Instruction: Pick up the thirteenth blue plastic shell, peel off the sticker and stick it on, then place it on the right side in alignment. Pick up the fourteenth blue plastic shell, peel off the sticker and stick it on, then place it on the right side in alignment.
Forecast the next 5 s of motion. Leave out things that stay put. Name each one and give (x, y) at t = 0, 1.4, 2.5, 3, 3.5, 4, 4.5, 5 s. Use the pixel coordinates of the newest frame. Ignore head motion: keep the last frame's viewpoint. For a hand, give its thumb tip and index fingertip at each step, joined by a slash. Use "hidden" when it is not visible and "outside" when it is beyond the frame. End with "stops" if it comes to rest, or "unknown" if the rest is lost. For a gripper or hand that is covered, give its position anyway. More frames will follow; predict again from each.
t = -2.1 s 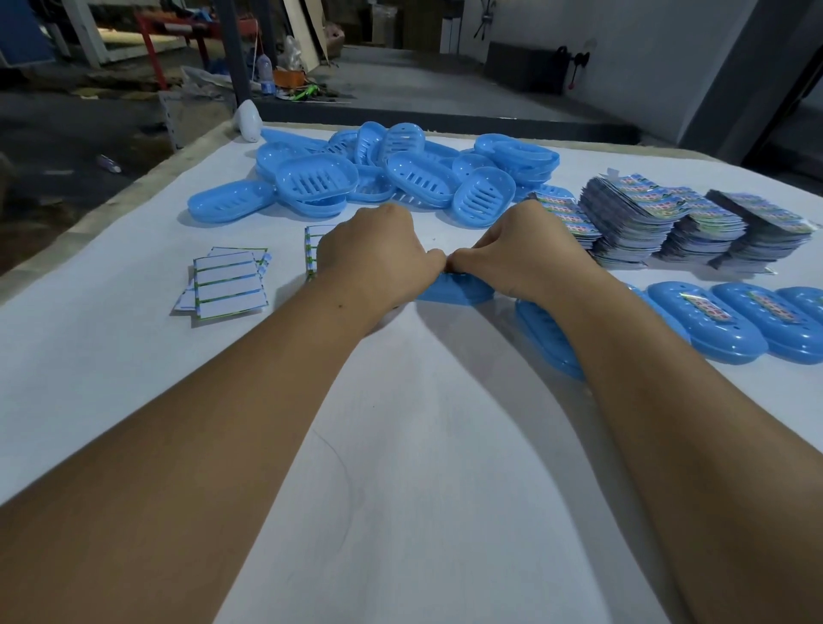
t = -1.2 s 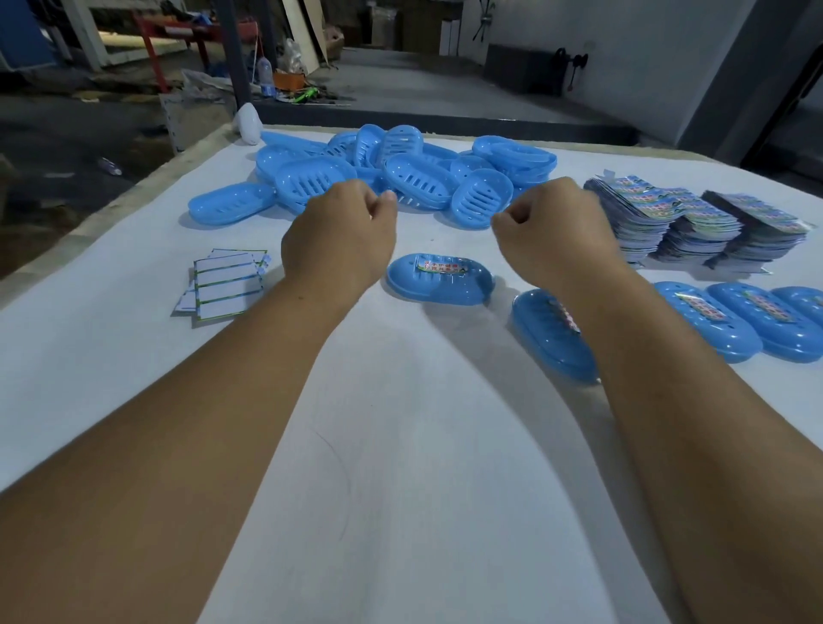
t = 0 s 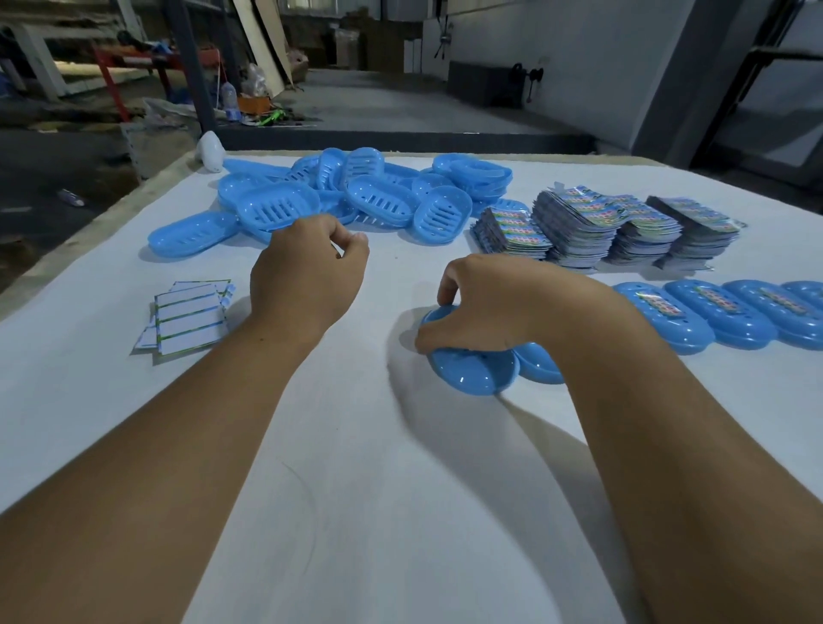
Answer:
blue plastic soap dish shell: (468, 356) (520, 341) stops
blue plastic soap dish shell: (441, 214) (452, 209) (419, 245) (415, 286) (412, 293) stops
mostly empty white sticker sheet: hidden (315, 291) (315, 291) (315, 291) (309, 299) (350, 225) (396, 210) (395, 214)
small colorful sticker: hidden hidden hidden hidden hidden (366, 267) (406, 249) (406, 252)
left hand: (358, 228)/(350, 251) (435, 239)/(437, 227) (361, 211)/(387, 226) (320, 253)/(304, 277) (328, 290)/(282, 270) (353, 206)/(346, 229) (374, 243)/(375, 259) (376, 245)/(375, 269)
right hand: (415, 335)/(449, 314) (475, 242)/(470, 251) (422, 291)/(420, 210) (422, 307)/(421, 259) (417, 309)/(418, 269) (397, 243)/(420, 219) (423, 235)/(451, 223) (420, 240)/(445, 228)

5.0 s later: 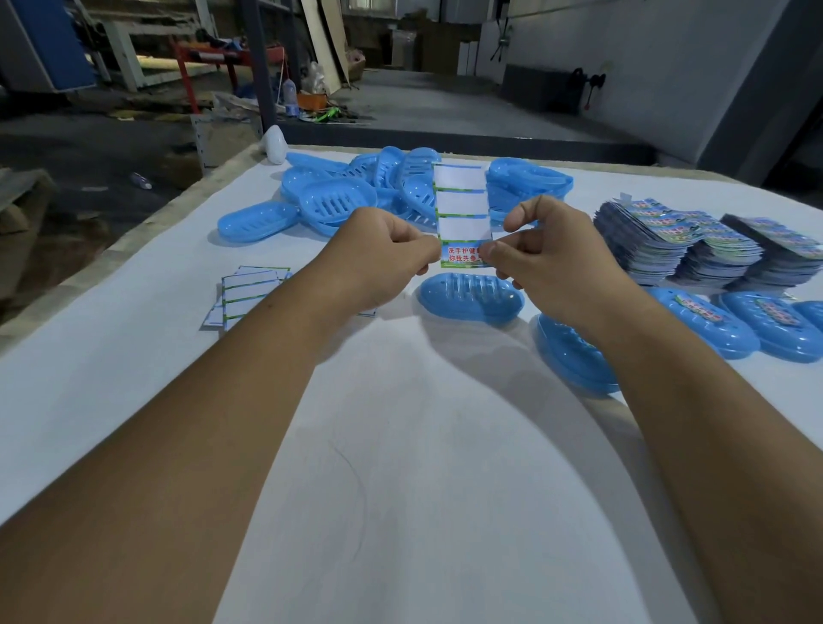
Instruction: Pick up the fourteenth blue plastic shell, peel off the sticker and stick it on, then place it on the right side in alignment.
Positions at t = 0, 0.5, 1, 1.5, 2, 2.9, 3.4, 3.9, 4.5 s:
mostly empty white sticker sheet: (463, 215) (466, 215) (461, 243) (458, 227) (412, 249) (340, 262) stops
small colorful sticker: (464, 253) (468, 255) (472, 257) (477, 258) (491, 254) (475, 265) (471, 260) (478, 254) (474, 266)
left hand: (435, 245)/(432, 268) (452, 250)/(454, 266) (457, 252)/(459, 269) (424, 250)/(408, 278) (383, 244)/(362, 258) (469, 248)/(452, 263) (480, 254)/(468, 270) (452, 256)/(446, 277) (451, 259)/(433, 279)
right hand: (479, 243)/(507, 233) (458, 242)/(473, 272) (472, 250)/(474, 274) (489, 244)/(489, 268) (508, 235)/(501, 265) (485, 251)/(496, 281) (479, 249)/(484, 283) (509, 238)/(511, 267) (494, 255)/(510, 277)

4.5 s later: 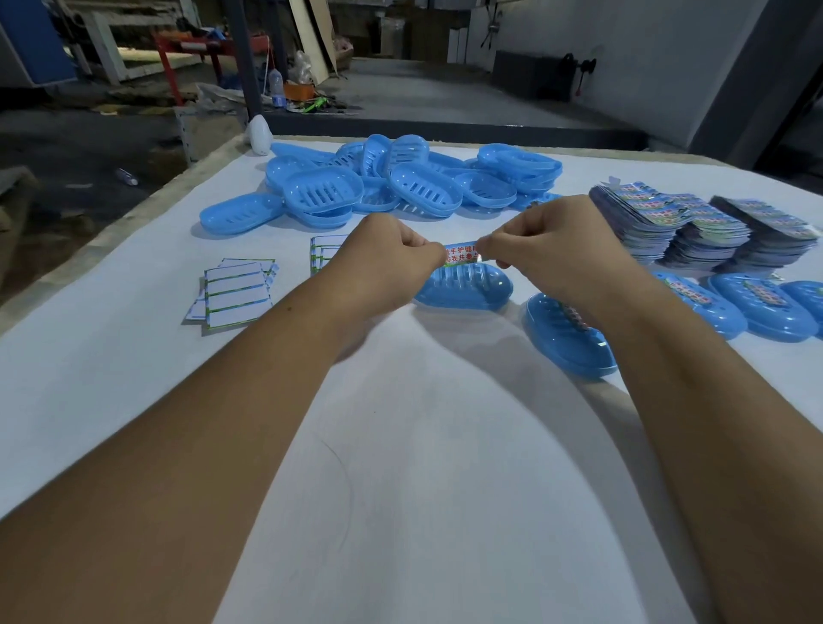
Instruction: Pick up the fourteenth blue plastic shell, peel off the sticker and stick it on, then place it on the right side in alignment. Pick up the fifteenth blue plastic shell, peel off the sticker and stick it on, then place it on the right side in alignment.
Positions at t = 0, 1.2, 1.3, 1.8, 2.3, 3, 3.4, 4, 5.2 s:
blue plastic soap dish shell: (463, 286) (465, 289) (467, 289) (468, 291) (470, 291) (483, 355) (519, 350) (573, 341) (555, 336)
blue plastic soap dish shell: (323, 189) (323, 189) (323, 189) (323, 189) (323, 189) (323, 189) (323, 189) (323, 189) (331, 174)
small colorful sticker: (462, 253) (463, 271) (464, 271) (465, 274) (464, 273) hidden hidden hidden hidden
left hand: (438, 247)/(421, 268) (454, 258)/(419, 268) (452, 261)/(418, 268) (451, 261)/(418, 269) (449, 250)/(428, 242) (421, 227)/(406, 219) (427, 231)/(411, 223) (428, 240)/(417, 237) (336, 199)/(336, 197)
right hand: (481, 241)/(498, 263) (469, 262)/(503, 267) (469, 264)/(502, 268) (469, 265)/(499, 271) (465, 257)/(482, 245) (427, 329)/(465, 299) (456, 327)/(496, 312) (511, 318)/(542, 311) (458, 280)/(471, 256)

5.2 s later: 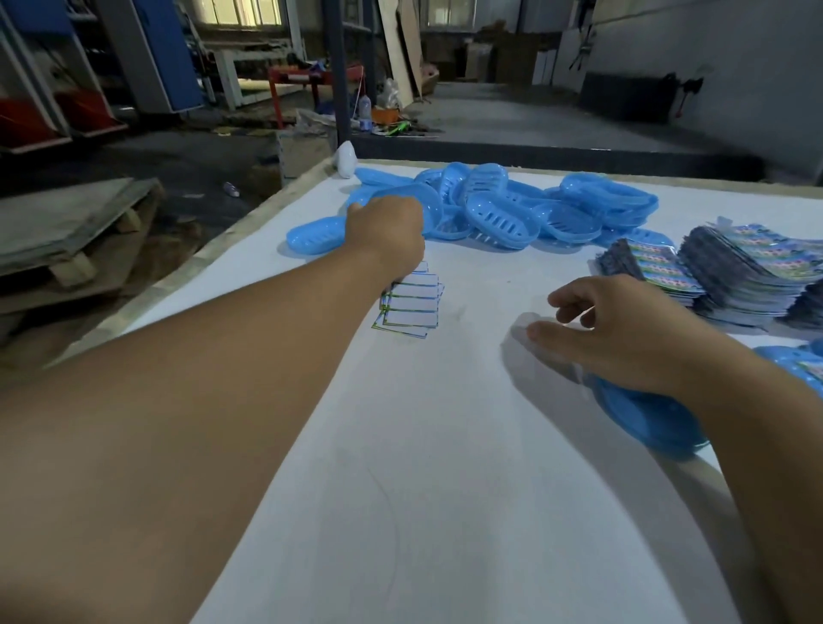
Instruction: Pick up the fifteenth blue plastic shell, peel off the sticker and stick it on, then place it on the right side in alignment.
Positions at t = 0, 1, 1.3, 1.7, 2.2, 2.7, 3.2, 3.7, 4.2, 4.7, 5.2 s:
blue plastic soap dish shell: (409, 203) (523, 262) (540, 269) (539, 340) (538, 344) (533, 341) (509, 349) stops
sheet of colorful stickers: (662, 266) (662, 266) (662, 266) (662, 266) (664, 262) (666, 258) (668, 253) (508, 276) (542, 304) (547, 313) (550, 333)
small colorful sticker: hidden hidden hidden hidden hidden hidden hidden (504, 238) (543, 260) (542, 266) hidden
left hand: (411, 226)/(411, 224) (491, 242)/(512, 251) (506, 260)/(522, 259) (526, 342)/(535, 272) (524, 333)/(533, 305) (519, 333)/(528, 304) (522, 266)/(526, 299) (489, 259)/(488, 285) (502, 253)/(500, 278) (529, 262)/(534, 270) (532, 272)/(544, 286)
right hand: (530, 322)/(546, 295) (518, 288)/(546, 249) (519, 299)/(554, 254) (539, 377)/(527, 286) (602, 285)/(605, 258) (689, 290)/(676, 314) (634, 235)/(634, 240) (495, 290)/(524, 289) (573, 256)/(615, 254) (541, 259)/(547, 278) (553, 268)/(540, 295)

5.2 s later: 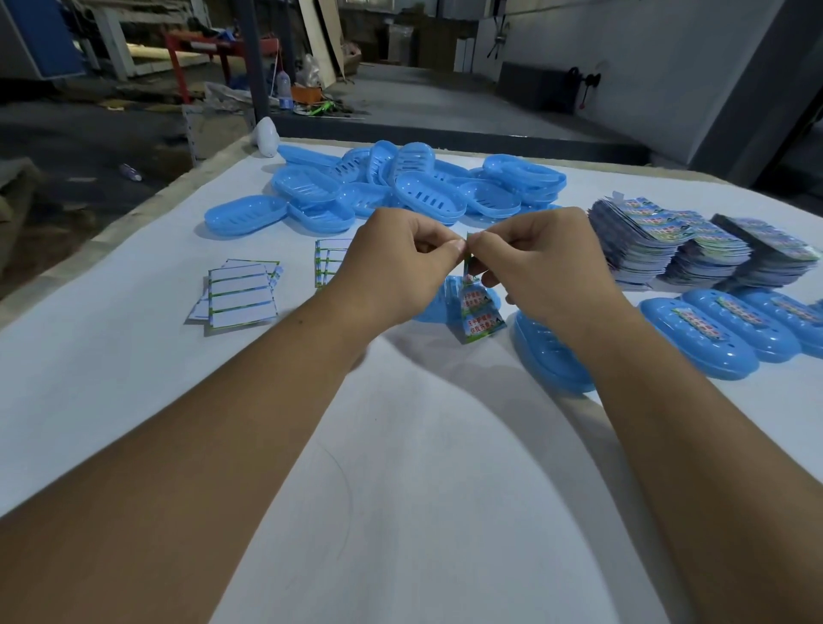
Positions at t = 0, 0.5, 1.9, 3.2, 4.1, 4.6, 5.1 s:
sheet of colorful stickers: (478, 296) (474, 297) (468, 297) (390, 296) (377, 310) (370, 317) (370, 317)
small colorful sticker: hidden hidden hidden (481, 251) (461, 263) (456, 258) (449, 266)
left hand: (460, 241)/(471, 252) (451, 243)/(461, 253) (448, 235)/(453, 251) (370, 231)/(359, 256) (465, 244)/(461, 259) (446, 232)/(431, 247) (434, 246)/(408, 279)
right hand: (478, 236)/(468, 261) (472, 238)/(460, 259) (471, 243)/(455, 259) (496, 246)/(491, 262) (473, 248)/(472, 268) (474, 232)/(474, 267) (466, 250)/(480, 281)

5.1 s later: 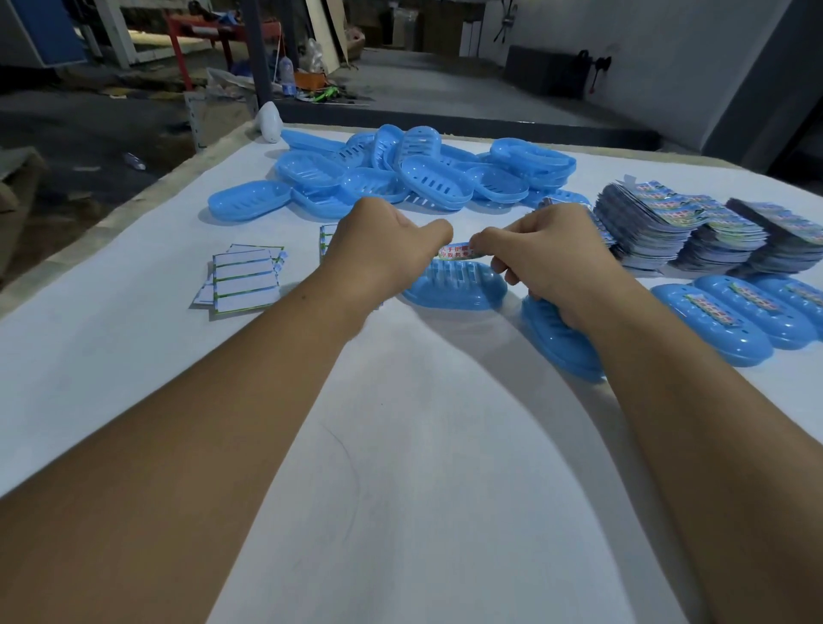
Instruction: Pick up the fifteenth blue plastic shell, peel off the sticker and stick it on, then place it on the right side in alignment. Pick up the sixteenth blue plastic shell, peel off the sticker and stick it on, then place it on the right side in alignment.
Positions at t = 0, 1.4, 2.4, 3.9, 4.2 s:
blue plastic soap dish shell: (454, 284) (458, 294) (490, 339) (561, 345) (561, 345)
sheet of colorful stickers: (376, 303) (376, 303) (376, 303) (376, 303) (355, 279)
small colorful sticker: (457, 251) (454, 269) hidden hidden hidden
left hand: (441, 229)/(414, 264) (447, 250)/(417, 239) (419, 216)/(400, 227) (325, 212)/(322, 217) (381, 240)/(329, 228)
right hand: (474, 234)/(488, 266) (456, 259)/(493, 265) (427, 312)/(472, 283) (447, 276)/(453, 265) (446, 274)/(452, 265)

